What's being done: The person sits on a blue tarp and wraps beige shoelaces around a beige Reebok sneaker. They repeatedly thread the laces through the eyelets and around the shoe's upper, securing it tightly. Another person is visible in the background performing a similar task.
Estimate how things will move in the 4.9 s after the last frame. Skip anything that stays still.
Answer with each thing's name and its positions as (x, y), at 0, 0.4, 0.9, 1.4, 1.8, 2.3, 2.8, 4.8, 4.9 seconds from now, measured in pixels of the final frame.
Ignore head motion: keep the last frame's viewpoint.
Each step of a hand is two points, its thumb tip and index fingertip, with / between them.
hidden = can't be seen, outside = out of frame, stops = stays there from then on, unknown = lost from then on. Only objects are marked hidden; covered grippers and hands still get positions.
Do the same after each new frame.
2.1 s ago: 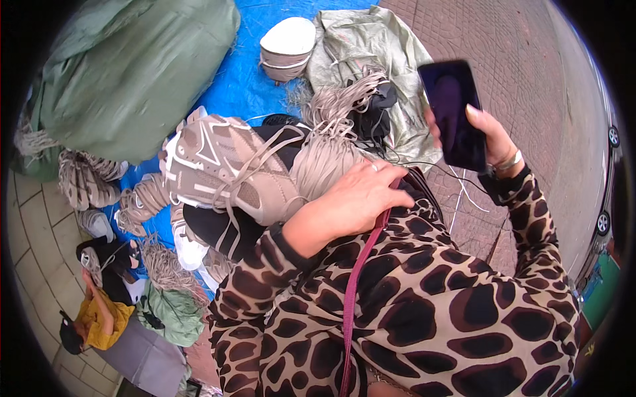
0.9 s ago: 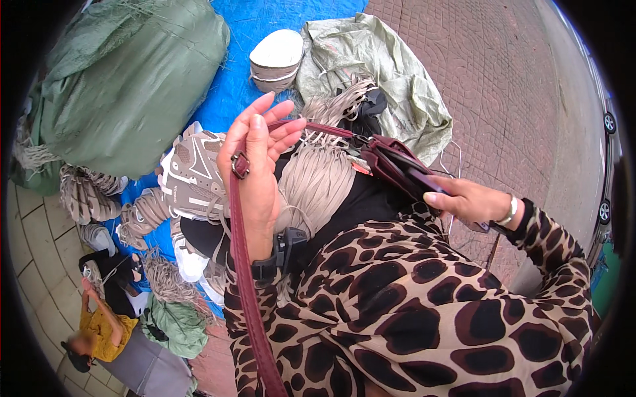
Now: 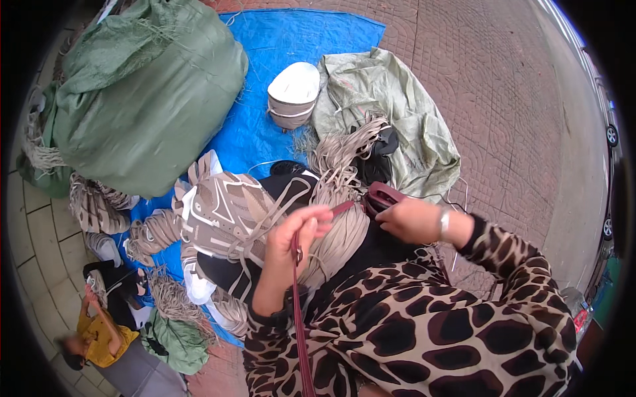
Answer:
maroon crossbody purse: (384, 200) (390, 214) (377, 200) (377, 200) (377, 200) (377, 200) hidden hidden hidden
pale green empty woven sack: (397, 114) (390, 115) (371, 99) (367, 91) (343, 81) (273, 63) (295, 59) (281, 87) (281, 87)
bundle of laced beige shoe uppers: (229, 316) (229, 316) (229, 316) (229, 316) (229, 316) (229, 316) (229, 316) (241, 326) (239, 335)
left hand: (313, 219)/(324, 206) (331, 258)/(356, 234) (340, 252)/(360, 225) (341, 239)/(354, 219) (345, 237)/(355, 218) (355, 230)/(362, 211) (334, 211)/(334, 201) (249, 355)/(246, 351) (241, 365)/(238, 362)
right hand: (387, 224)/(387, 224) (437, 162)/(459, 152) (339, 153)/(340, 123) (357, 131)/(358, 115) (312, 119)/(301, 96) (253, 88)/(250, 81) (287, 77)/(277, 60) (158, 301)/(134, 278) (163, 317)/(139, 288)

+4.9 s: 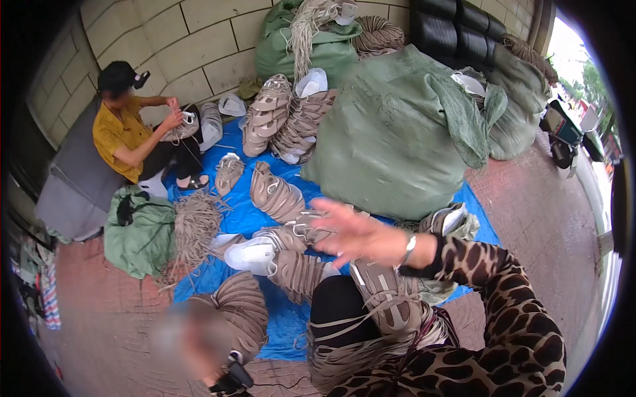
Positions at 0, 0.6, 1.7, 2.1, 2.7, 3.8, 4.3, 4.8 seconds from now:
beige Reebok sneaker upper: (388, 288) (388, 288) (388, 288) (388, 288) (389, 256) (390, 250) (386, 254) (369, 257)
bundle of laced beige shoe uppers: (227, 316) (277, 125) (442, 68) (423, 81) stops
left hand: (195, 329)/(195, 324) (452, 20)/(424, 9) (295, 226)/(294, 213) (304, 351)/(302, 345) (346, 373)/(341, 362) (353, 357)/(351, 353) (324, 337)/(324, 333) (239, 311)/(241, 308)
right hand: (329, 251)/(318, 210) (358, 196)/(316, 185) (444, 94)/(449, 90) (431, 151)/(425, 136) (385, 263)/(374, 244) (375, 251)/(363, 238) (361, 248)/(353, 229) (384, 240)/(370, 219)

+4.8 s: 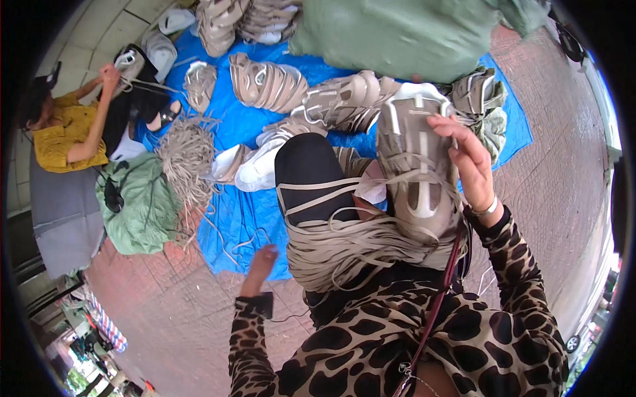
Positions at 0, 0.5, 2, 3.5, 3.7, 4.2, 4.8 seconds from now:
beige Reebok sneaker upper: (419, 159) (419, 170) (401, 140) stops
beige shoelace: (415, 179) (415, 179) (415, 179) (394, 135) (385, 125) (381, 121) (377, 95)
left hand: (279, 247)/(278, 241) (406, 182)/(407, 117) outside (374, 108)/(371, 108) (371, 90)/(370, 90) (348, 71)/(338, 50) outside
right hand: (457, 157)/(440, 131) (448, 246)/(473, 201) (462, 190)/(457, 185) (396, 99)/(393, 110) (381, 88)/(370, 96) (367, 79)/(360, 90) outside

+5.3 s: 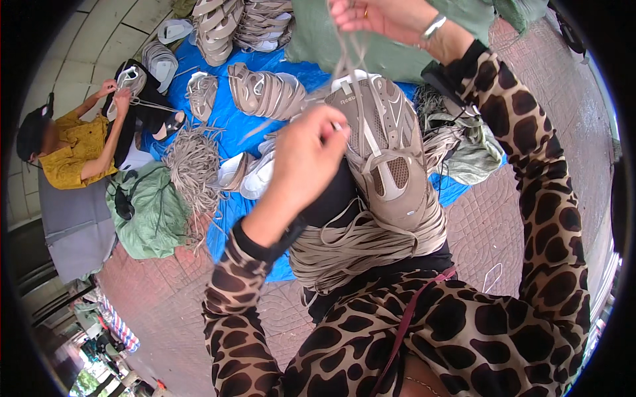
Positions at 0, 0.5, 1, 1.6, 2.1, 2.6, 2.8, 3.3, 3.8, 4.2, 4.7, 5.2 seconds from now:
beige shoelace: (360, 99) (371, 114) (357, 109) (337, 106) (373, 146) (360, 169) (382, 155) (363, 155) (368, 159) (369, 161) (363, 166) (375, 158)
left hand: (344, 127)/(338, 121) (368, 177)/(364, 167) (395, 220)/(407, 198) (292, 59)/(335, 79) (206, 94)/(218, 73) (147, 295)/(152, 297) (149, 225)/(154, 222) (338, 143)/(337, 139) (350, 155)/(341, 153) (346, 170)/(342, 167) (352, 173)/(349, 175) (359, 163)/(355, 159)
right hand: outside outside outside (303, 0)/(323, 8) (503, 27)/(492, 12) (587, 122)/(583, 119) (548, 108)/(540, 102) (424, 143)/(416, 148) (411, 150)/(414, 143) (402, 145)/(413, 142) (411, 138)/(424, 138) (398, 137)/(410, 132)

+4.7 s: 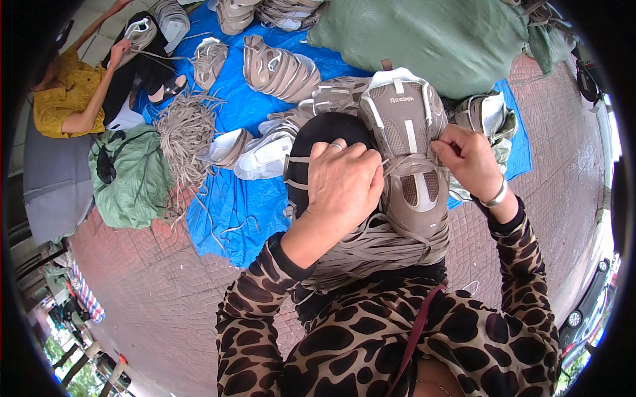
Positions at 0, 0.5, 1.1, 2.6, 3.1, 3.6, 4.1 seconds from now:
beige shoelace: (407, 164) (410, 157) (410, 168) (401, 123) (387, 103) (387, 120) (400, 144)
left hand: (375, 169)/(371, 171) (383, 160)/(381, 155) (380, 162)/(370, 164) (363, 43)/(368, 42) outside (385, 121)/(377, 111) (390, 160)/(384, 155)
right hand: (438, 146)/(450, 149) (425, 142)/(437, 140) (429, 157)/(434, 155) (365, 31)/(362, 40) outside outside outside

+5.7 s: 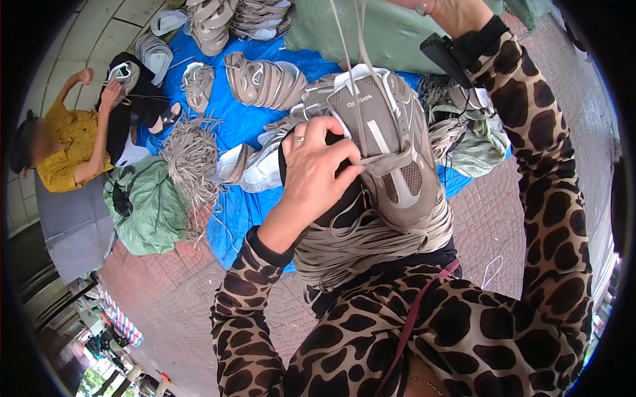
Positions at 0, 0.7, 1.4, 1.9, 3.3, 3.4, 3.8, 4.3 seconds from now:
beige shoelace: (378, 154) (373, 158) (368, 108) (367, 109) (370, 161) (395, 153) (399, 153) (391, 155)
left hand: (356, 169)/(349, 164) (356, 184)/(347, 174) (390, 170)/(390, 163) (368, 131)/(344, 85) (182, 249)/(186, 242) (170, 230)/(174, 222) (249, 149)/(253, 137) (349, 147)/(333, 113)

